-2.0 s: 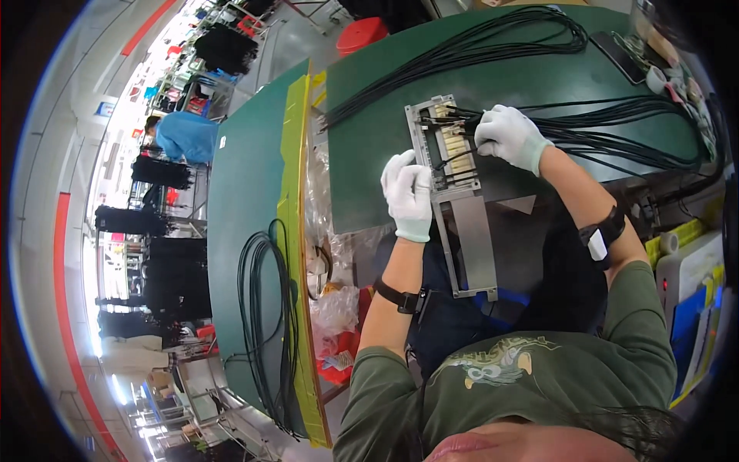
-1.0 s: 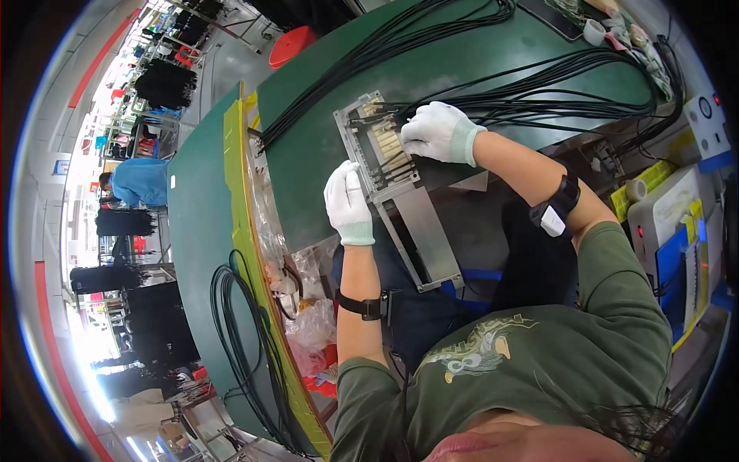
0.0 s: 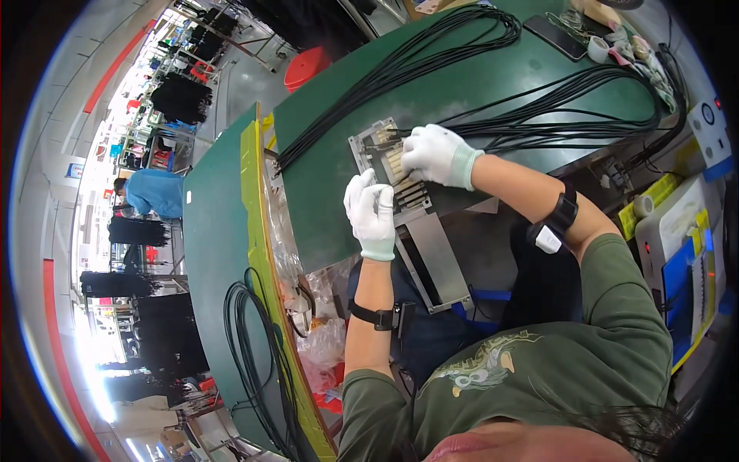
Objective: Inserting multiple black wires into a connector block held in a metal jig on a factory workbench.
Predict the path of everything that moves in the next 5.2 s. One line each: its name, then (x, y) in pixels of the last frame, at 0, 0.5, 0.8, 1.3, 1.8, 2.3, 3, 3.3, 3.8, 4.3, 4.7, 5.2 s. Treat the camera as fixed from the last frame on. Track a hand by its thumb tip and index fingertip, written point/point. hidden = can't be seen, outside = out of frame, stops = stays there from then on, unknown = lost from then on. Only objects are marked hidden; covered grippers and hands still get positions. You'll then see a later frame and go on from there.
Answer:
black wire: (406, 147) (422, 155) (412, 175) (417, 173) (417, 175) hidden hidden hidden hidden hidden hidden hidden
black wire: hidden hidden hidden hidden hidden (417, 112) (423, 129) (427, 127) (413, 159) (409, 178) (405, 181) (406, 185)
left hand: (390, 190)/(386, 185) (370, 194)/(371, 193) (363, 194)/(365, 191) (361, 191)/(363, 185) (410, 195)/(403, 178) (407, 195)/(404, 179) (407, 196)/(403, 180) (405, 194)/(402, 179) (375, 187)/(375, 187) (383, 190)/(383, 191) (386, 191)/(388, 193) (383, 190)/(389, 197)
right hand: (413, 177)/(413, 169) (424, 164)/(421, 155) (419, 172)/(416, 168) (425, 168)/(425, 164) (421, 159)/(420, 153) (420, 119)/(418, 104) (426, 130)/(427, 123) (429, 132)/(430, 129) (414, 161)/(413, 150) (404, 185)/(403, 173) (401, 187)/(402, 179) (400, 194)/(402, 184)

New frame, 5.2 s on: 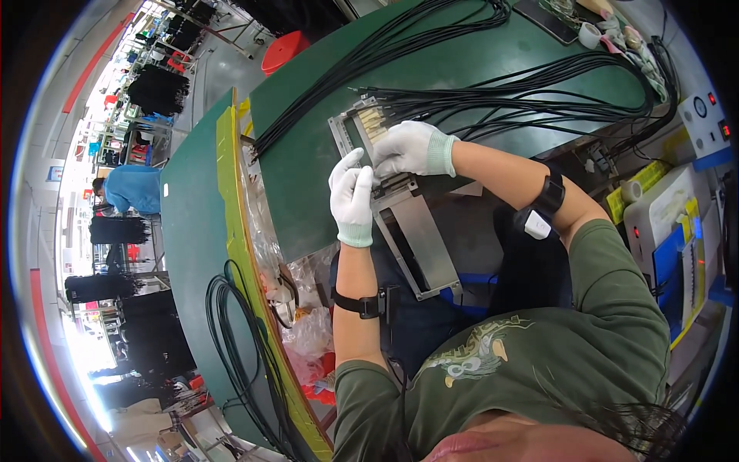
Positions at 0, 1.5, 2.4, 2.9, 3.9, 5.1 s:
black wire: (389, 167) (397, 151) hidden hidden hidden hidden
left hand: (365, 173)/(371, 180) (385, 170)/(377, 154) (363, 164)/(359, 165) (369, 167)/(366, 168) (339, 166)/(342, 159) (363, 162)/(363, 157)
right hand: (382, 177)/(385, 166) (399, 148)/(404, 141) (382, 158)/(381, 148) (381, 167)/(383, 159) (399, 137)/(402, 133) (372, 162)/(373, 153)

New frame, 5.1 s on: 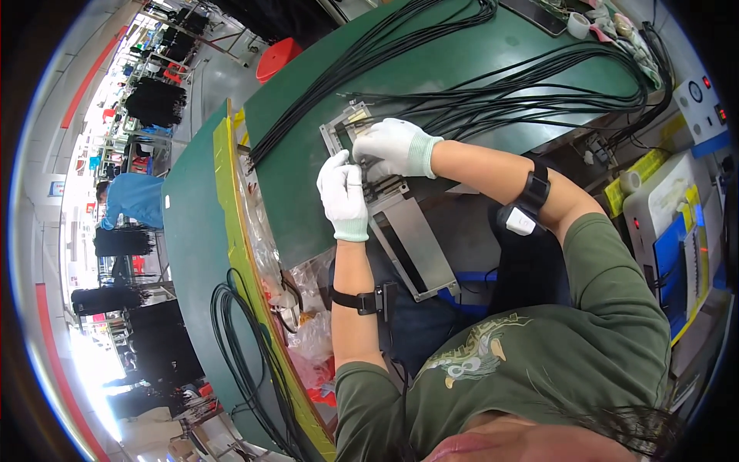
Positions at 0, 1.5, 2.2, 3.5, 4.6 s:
metal jig with connector block: (385, 198) (385, 198) (385, 198) (402, 211) (395, 209)
black wire: (374, 159) (382, 139) (383, 138) hidden hidden
left hand: (354, 169)/(353, 164) (330, 172)/(333, 164) (365, 167)/(357, 153) (376, 169)/(372, 171) (344, 169)/(345, 161)
right hand: (363, 168)/(363, 160) (391, 130)/(389, 129) (389, 132)/(389, 129) (394, 172)/(387, 159) (404, 138)/(406, 132)

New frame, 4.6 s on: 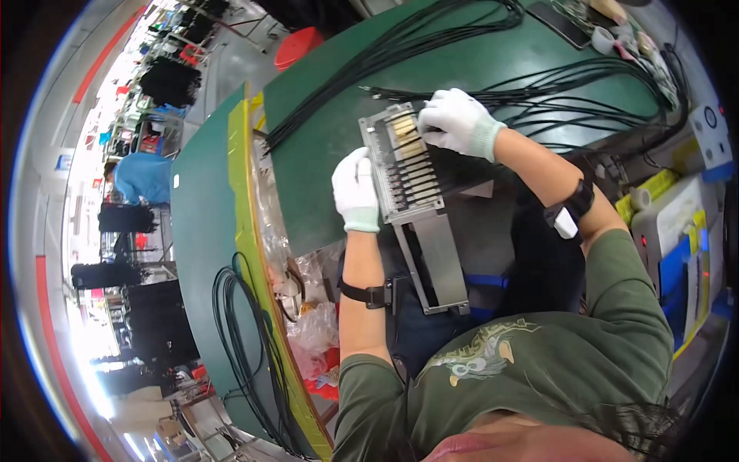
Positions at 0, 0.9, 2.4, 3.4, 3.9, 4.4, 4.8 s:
black wire: hidden hidden hidden (417, 114) (415, 129) (400, 155) (404, 151)
left hand: (364, 161)/(365, 153) (401, 165)/(394, 146) (360, 155)/(363, 149) (403, 161)/(397, 143) (377, 156)/(376, 158) (384, 160)/(385, 163) (388, 157)/(386, 162)
right hand: (427, 136)/(430, 130) (423, 142)/(425, 136) (418, 132)/(422, 129) (417, 114)/(420, 107) (411, 141)/(412, 129) (402, 159)/(398, 150) (406, 156)/(400, 148)

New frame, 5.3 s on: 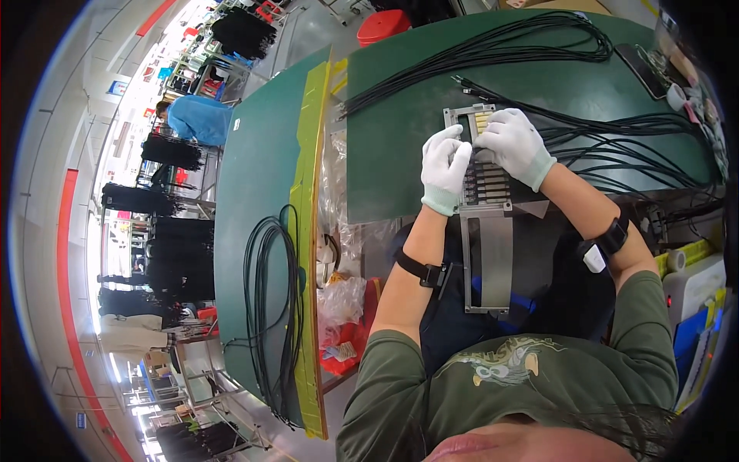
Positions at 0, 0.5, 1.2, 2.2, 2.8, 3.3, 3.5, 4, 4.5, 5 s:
black wire: (482, 149) (483, 148) (499, 134) (495, 132) hidden hidden hidden hidden hidden hidden
black wire: hidden hidden hidden hidden (509, 101) (506, 120) (506, 121) (505, 120) (499, 125) (499, 128)
left hand: (467, 149)/(464, 154) (467, 147)/(464, 152) (439, 139)/(439, 136) (458, 143)/(456, 129) (480, 155)/(477, 136) (435, 130)/(438, 128) (444, 134)/(444, 133) (437, 136)/(441, 137) (434, 131)/(433, 127) (442, 135)/(443, 128)
right hand: (481, 154)/(482, 145) (479, 152)/(482, 143) (503, 136)/(504, 131) (499, 134)/(496, 130) (512, 101)/(515, 98) (513, 120)/(508, 116) (509, 122)/(506, 116) (502, 129)/(500, 120) (503, 128)/(500, 124) (504, 129)/(502, 127)

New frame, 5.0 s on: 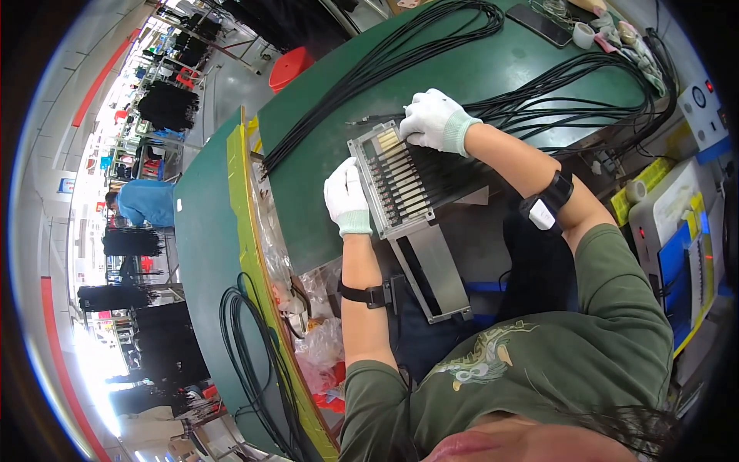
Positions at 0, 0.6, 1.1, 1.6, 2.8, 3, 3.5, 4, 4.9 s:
black wire: hidden (405, 114) (402, 134) (397, 149) (402, 131) (400, 131) hidden hidden hidden
black wire: hidden hidden hidden hidden hidden hidden (406, 115) (393, 133) (396, 131)
left hand: (354, 167)/(355, 159) (396, 169)/(385, 149) (365, 156)/(361, 152) (381, 158)/(376, 161) (350, 164)/(352, 159) (355, 162)/(355, 153) (394, 163)/(381, 144) (366, 151)/(360, 150) (346, 160)/(349, 159)
right hand: (410, 140)/(409, 138) (408, 116)/(411, 112) (403, 141)/(399, 133) (399, 155)/(396, 148) (410, 129)/(408, 125) (406, 130)/(404, 125) (409, 110)/(412, 107) (397, 135)/(398, 129) (398, 129)/(402, 126)

